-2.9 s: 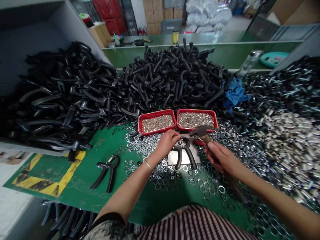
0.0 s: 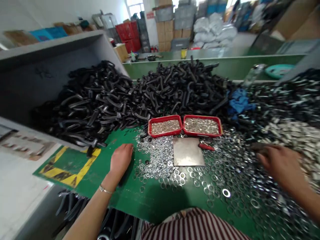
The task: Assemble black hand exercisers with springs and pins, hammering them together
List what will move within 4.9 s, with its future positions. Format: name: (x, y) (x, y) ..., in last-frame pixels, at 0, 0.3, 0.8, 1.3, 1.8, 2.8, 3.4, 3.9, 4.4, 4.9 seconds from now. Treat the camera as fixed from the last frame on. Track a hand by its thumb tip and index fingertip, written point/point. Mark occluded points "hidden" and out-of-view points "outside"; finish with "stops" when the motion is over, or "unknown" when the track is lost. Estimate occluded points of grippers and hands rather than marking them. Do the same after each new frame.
black exerciser handle with spring mount: hidden hidden hidden hidden hidden (150, 118) (189, 156) (182, 148) (192, 146) (194, 146)
metal exerciser spring: hidden hidden hidden (205, 141) (198, 144) (199, 143) (197, 145) (180, 133) (188, 136) (191, 141)
left hand: (133, 148)/(132, 148) (139, 145)/(139, 146) (161, 143)/(162, 141) (202, 137)/(201, 137) (197, 140)/(197, 139) (155, 122)/(155, 117) (196, 144)/(192, 144) (187, 137)/(186, 140) (195, 136)/(196, 139) (197, 142)/(198, 142)

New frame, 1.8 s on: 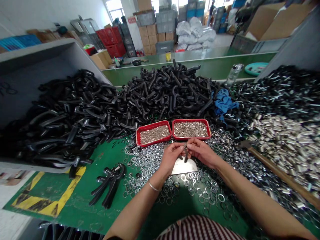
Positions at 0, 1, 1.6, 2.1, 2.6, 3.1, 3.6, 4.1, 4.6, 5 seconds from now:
black exerciser handle with spring mount: hidden (134, 129) (177, 165) (169, 158) (178, 154) (180, 154) (168, 152) (179, 158) (175, 161) (175, 159)
metal exerciser spring: (186, 151) (187, 148) (185, 152) (166, 141) (173, 143) (176, 150) (160, 141) (172, 142) (166, 144) (173, 141)
left hand: (184, 146)/(184, 145) (139, 132)/(139, 126) (183, 152)/(180, 151) (173, 146)/(173, 148) (181, 144)/(183, 146) (184, 150)/(185, 150) (169, 141)/(171, 143) (180, 141)/(179, 145) (175, 143)/(176, 146) (179, 144)/(179, 147)
right hand: (188, 145)/(187, 145) (185, 144)/(186, 142) (187, 150)/(187, 148) (210, 145)/(210, 146) (195, 148)/(193, 146) (188, 158)/(189, 155) (246, 132)/(242, 132) (248, 131)/(249, 130) (184, 155)/(183, 151) (184, 154)/(183, 155)

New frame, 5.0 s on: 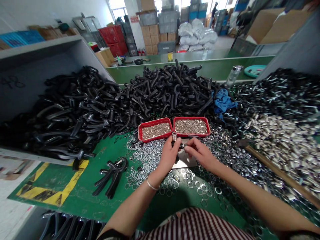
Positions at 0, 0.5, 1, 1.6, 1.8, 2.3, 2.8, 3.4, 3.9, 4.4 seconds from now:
wooden-handled hammer: (277, 171) (277, 171) (277, 171) (277, 171) (277, 171) (277, 171) (275, 169) (242, 161) (213, 156) (212, 154)
metal exerciser spring: (174, 137) (171, 137) (175, 144) (174, 148) (175, 147) (180, 146) (184, 145) (184, 145) hidden hidden
left hand: (181, 139)/(180, 142) (177, 137)/(177, 140) (179, 142)/(179, 143) (179, 146)/(180, 147) (180, 146)/(180, 148) (187, 139)/(185, 138) (182, 127)/(183, 129) (176, 141)/(175, 141) (183, 149)/(179, 146) (184, 158)/(177, 141)
right hand: (186, 148)/(184, 149) (179, 145)/(180, 149) (183, 146)/(182, 159) (183, 154)/(184, 163) (184, 155)/(184, 167) (217, 153)/(212, 156) (255, 158)/(258, 159) (229, 151)/(228, 151) (200, 151)/(198, 150) (200, 149)/(199, 149)

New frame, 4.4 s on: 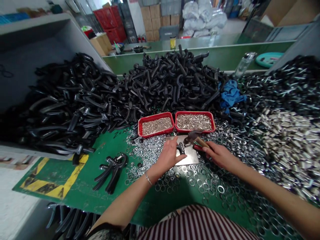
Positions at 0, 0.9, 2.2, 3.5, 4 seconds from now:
wooden-handled hammer: (218, 156) (233, 170) stops
black exerciser handle with spring mount: (180, 148) (185, 158) (185, 167) (178, 153) (178, 153)
black hooked exerciser handle: hidden hidden (191, 165) (185, 154) (185, 154)
left hand: (186, 157)/(180, 139) (169, 105)/(168, 101) (184, 147)/(185, 153) (182, 123)/(182, 124) (181, 119)/(181, 119)
right hand: (205, 149)/(203, 148) (197, 154)/(196, 150) (187, 151)/(190, 155) (189, 124)/(190, 123) (195, 119)/(192, 119)

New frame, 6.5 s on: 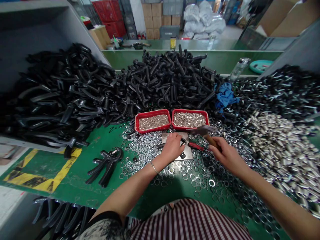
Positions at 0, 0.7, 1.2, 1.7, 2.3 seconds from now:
wooden-handled hammer: (226, 155) (210, 155) (240, 158) (246, 162) (246, 162)
red-handled pick tool: (195, 146) (195, 146) (195, 146) (197, 129) (188, 130)
black hooked exerciser handle: (183, 142) (177, 143) (181, 147) stops
left hand: (184, 145)/(183, 140) (176, 152)/(174, 134) (173, 148)/(171, 140) stops
right hand: (209, 147)/(208, 142) (195, 150)/(192, 150) (209, 143)/(210, 142) (190, 132)/(192, 133) (182, 132)/(183, 133)

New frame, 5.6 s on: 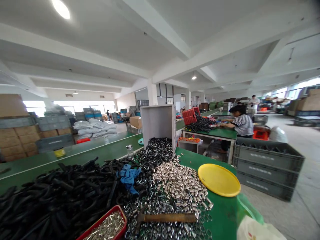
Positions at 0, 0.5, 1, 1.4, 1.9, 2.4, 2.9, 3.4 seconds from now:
wooden-handled hammer: (166, 218) (166, 218) (166, 218) (166, 218) (166, 218) (166, 218) (163, 215) outside

